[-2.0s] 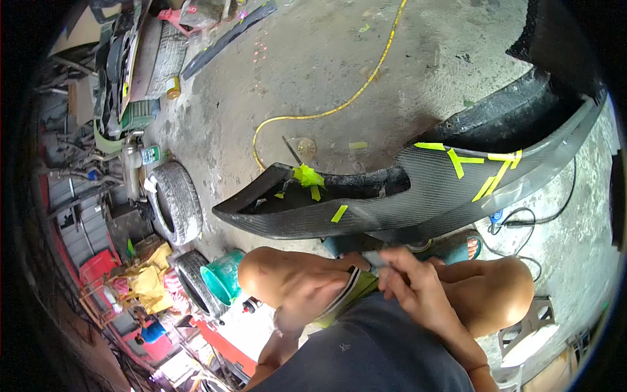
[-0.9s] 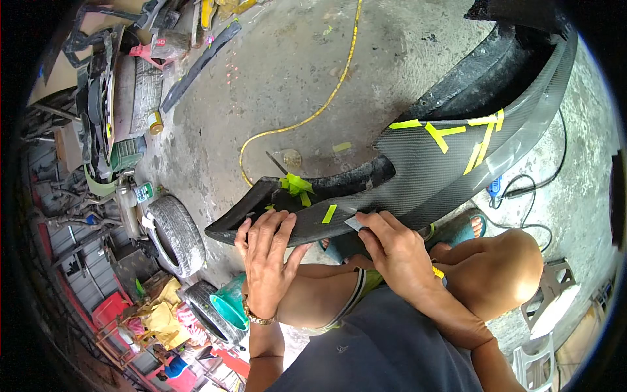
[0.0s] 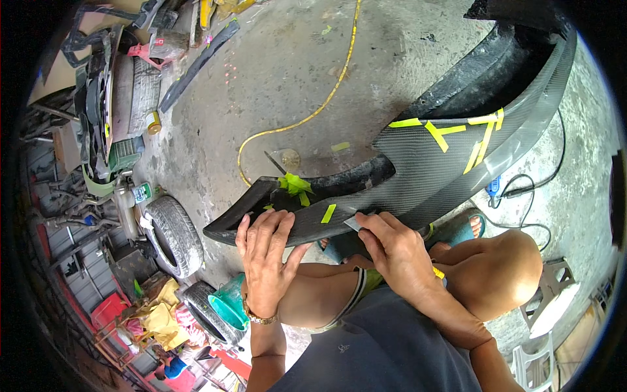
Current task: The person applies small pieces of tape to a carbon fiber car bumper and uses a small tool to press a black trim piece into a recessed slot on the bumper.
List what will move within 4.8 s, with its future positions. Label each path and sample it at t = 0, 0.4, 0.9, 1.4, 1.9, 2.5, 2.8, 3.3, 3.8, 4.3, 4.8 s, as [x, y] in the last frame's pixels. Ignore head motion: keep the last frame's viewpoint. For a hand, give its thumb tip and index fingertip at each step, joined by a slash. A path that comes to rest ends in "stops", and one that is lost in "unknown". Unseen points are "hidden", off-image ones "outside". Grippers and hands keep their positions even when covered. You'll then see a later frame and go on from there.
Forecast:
yellow utility knife: [438, 272] [439, 271] [438, 267] [436, 263] [438, 262] stops

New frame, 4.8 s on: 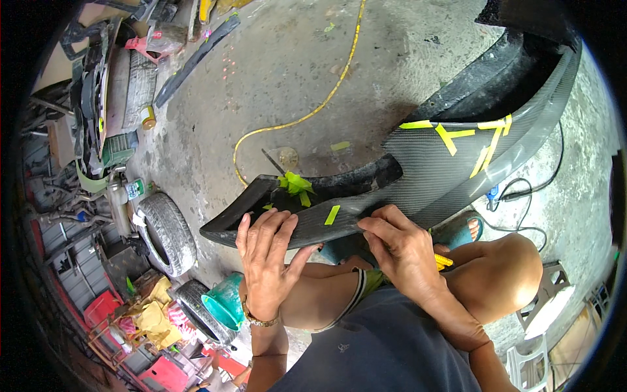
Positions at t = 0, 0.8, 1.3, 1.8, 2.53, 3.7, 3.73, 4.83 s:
left hand: [313, 246]/[293, 216] [313, 246]/[293, 215] [313, 246]/[293, 215] [312, 245]/[295, 215] [314, 246]/[295, 216] [318, 260]/[282, 226] [314, 253]/[277, 215] [309, 247]/[281, 217]

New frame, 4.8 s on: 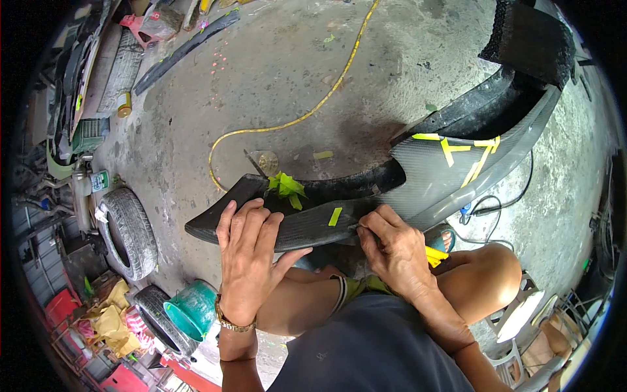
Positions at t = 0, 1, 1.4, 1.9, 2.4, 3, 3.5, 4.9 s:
yellow utility knife: [434, 256] [432, 256] [433, 257] [433, 257] [433, 256] [434, 255] [426, 274] [442, 270]
right hand: [364, 229]/[365, 225] [366, 232]/[365, 227] [366, 231]/[365, 226] [365, 231]/[365, 225] [366, 232]/[364, 227] [368, 231]/[367, 226] [418, 235]/[421, 234] [366, 295]/[366, 288]

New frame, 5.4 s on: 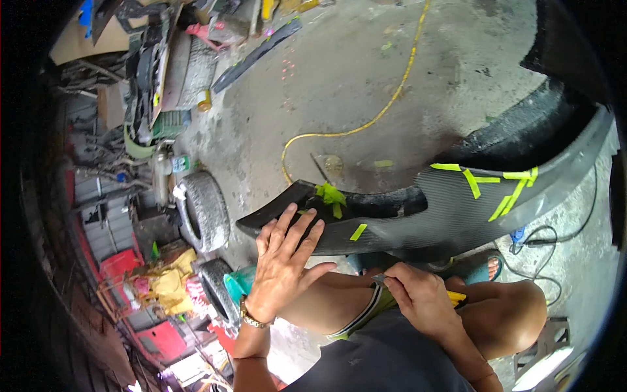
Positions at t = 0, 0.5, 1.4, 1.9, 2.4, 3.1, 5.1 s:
yellow utility knife: [455, 297] [451, 293] [443, 294] [445, 296] [455, 286] [450, 280] [452, 278]
left hand: [331, 264]/[319, 225] [291, 265]/[271, 220] [302, 253]/[305, 247] [310, 258]/[298, 215] [330, 257]/[312, 222] stops
right hand: [388, 280]/[391, 275] [391, 267]/[394, 263] [380, 277]/[383, 272] [386, 268]/[389, 264] [399, 242]/[406, 240] [385, 242]/[389, 240] [385, 241]/[388, 239]

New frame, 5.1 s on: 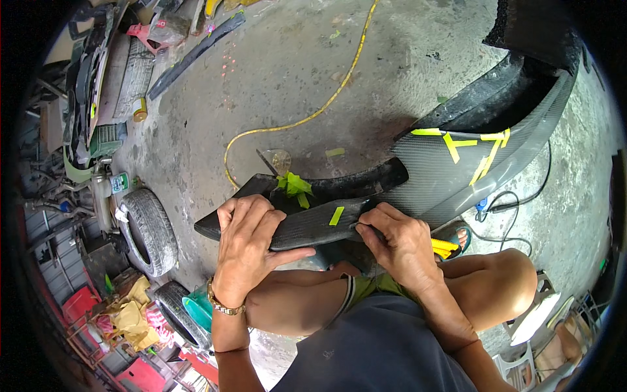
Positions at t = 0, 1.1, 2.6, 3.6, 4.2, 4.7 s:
yellow utility knife: [442, 248] [441, 249] [440, 248] [423, 259] [414, 217] [439, 257]
left hand: [305, 251]/[279, 219] [305, 251]/[278, 218] [304, 252]/[279, 219] [327, 248]/[345, 219] [324, 244]/[340, 236] [307, 253]/[289, 207]
right hand: [362, 226]/[365, 223] [363, 227]/[365, 223] [362, 228]/[366, 222] [411, 208]/[413, 207] [412, 221]/[415, 218] [361, 229]/[367, 223]

